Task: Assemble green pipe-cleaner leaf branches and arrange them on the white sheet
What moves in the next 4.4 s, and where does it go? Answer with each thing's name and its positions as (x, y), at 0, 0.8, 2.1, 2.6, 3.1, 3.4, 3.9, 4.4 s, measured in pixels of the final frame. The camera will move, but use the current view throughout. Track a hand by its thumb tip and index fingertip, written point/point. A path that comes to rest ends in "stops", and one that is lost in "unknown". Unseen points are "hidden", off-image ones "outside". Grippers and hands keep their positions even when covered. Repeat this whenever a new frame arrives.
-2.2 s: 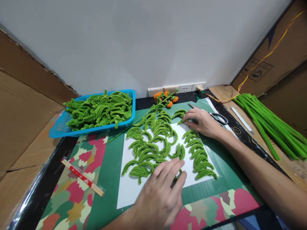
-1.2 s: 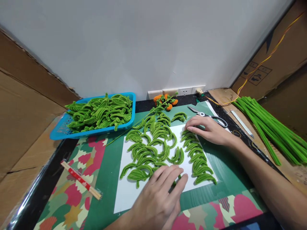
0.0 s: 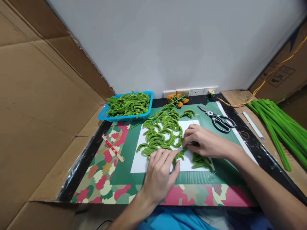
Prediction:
curved green pipe-cleaner leaf: (178, 156) (181, 162) stops
left hand: (177, 159)/(180, 152) (174, 166)/(178, 162) (179, 169)/(182, 166) (178, 173)/(182, 169) (176, 170)/(178, 170) (177, 171)/(179, 171) stops
right hand: (189, 145)/(184, 150) (190, 151)/(191, 154) (187, 169)/(186, 167) (186, 174)/(186, 171) (185, 173)/(183, 167) (190, 178)/(185, 172) (190, 176)/(185, 171) (187, 174)/(184, 171)

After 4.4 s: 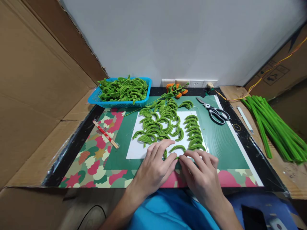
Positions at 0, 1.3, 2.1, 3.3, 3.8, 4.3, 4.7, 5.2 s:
left hand: (173, 156)/(176, 155) (176, 153)/(180, 146) (179, 150)/(180, 149) (173, 152)/(178, 152) (175, 152)/(177, 151) (176, 155)/(177, 149) (174, 151)/(177, 140) (172, 147)/(174, 138)
right hand: (183, 160)/(180, 157) (188, 148)/(188, 153) (214, 144)/(212, 148) (187, 154)/(181, 153) (189, 141)/(183, 137) (180, 135)/(184, 139) (181, 136)/(184, 137) (180, 136)/(180, 138)

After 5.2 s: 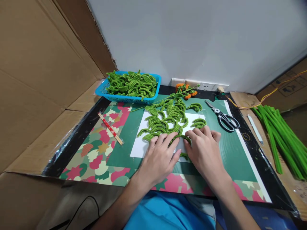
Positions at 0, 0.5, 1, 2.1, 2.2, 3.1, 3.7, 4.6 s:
curved green pipe-cleaner leaf: (186, 138) (184, 145) (188, 147) (187, 149) stops
curved green pipe-cleaner leaf: hidden hidden (182, 131) (182, 131) (182, 131) (183, 133) (186, 141) (187, 142)
left hand: (179, 149)/(181, 140) (178, 150)/(180, 143) (184, 155)/(191, 140) (187, 153)/(191, 143) (187, 154)/(191, 143) (185, 156)/(185, 148) (184, 153)/(184, 138) (188, 152)/(187, 148)
right hand: (187, 138)/(187, 140) (185, 146)/(179, 141) (219, 140)/(215, 138) (218, 142)/(214, 141) (218, 142)/(213, 140) (185, 135)/(187, 140) (189, 139)/(182, 142) (191, 141)/(188, 141)

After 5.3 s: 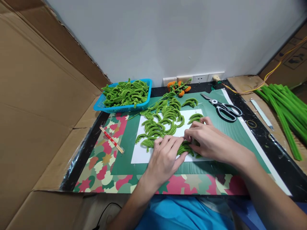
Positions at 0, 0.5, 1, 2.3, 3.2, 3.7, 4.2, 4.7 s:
curved green pipe-cleaner leaf: hidden hidden hidden (181, 122) (183, 134) stops
left hand: (186, 150)/(185, 140) (183, 149)/(184, 145) (184, 151)/(183, 144) (175, 146)/(180, 141) (173, 148)/(178, 145) (172, 148)/(178, 146) stops
right hand: (192, 141)/(191, 144) (193, 141)/(192, 146) (193, 143)/(192, 148) (185, 124)/(184, 127) (185, 118)/(180, 120) (185, 122)/(184, 124) (187, 123)/(178, 125) (186, 128)/(182, 133)

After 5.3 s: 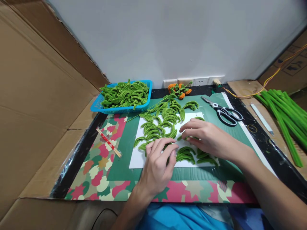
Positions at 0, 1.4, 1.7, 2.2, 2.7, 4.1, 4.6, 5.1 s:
curved green pipe-cleaner leaf: (183, 137) (182, 139) (184, 137) (185, 141) hidden (185, 144) stops
left hand: (172, 150)/(179, 148) (175, 153)/(180, 151) (178, 156)/(182, 151) (182, 157)/(183, 151) (186, 156)/(187, 149) (181, 155)/(188, 146) stops
right hand: (188, 135)/(184, 142) (185, 140)/(184, 144) (185, 138)/(184, 140) (185, 142)/(183, 143) unknown

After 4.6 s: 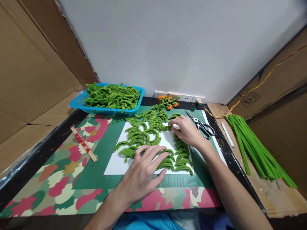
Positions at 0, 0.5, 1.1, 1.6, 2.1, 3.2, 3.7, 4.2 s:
curved green pipe-cleaner leaf: (167, 128) (167, 126) (168, 125) (168, 127) (167, 128) (166, 134) (166, 134) (165, 138)
left hand: (163, 165)/(171, 156) (163, 165)/(170, 156) (165, 169)/(170, 159) (165, 170)/(169, 160) (152, 156)/(159, 148) (151, 154)/(158, 154) (150, 155)/(157, 155) (113, 115)/(117, 117)
right hand: (172, 127)/(168, 127) (170, 126)/(168, 125) (167, 125)/(168, 124) (169, 128)/(166, 126) (166, 129)/(167, 127) (169, 134)/(168, 136) (170, 131)/(164, 132) (166, 133)/(163, 136)

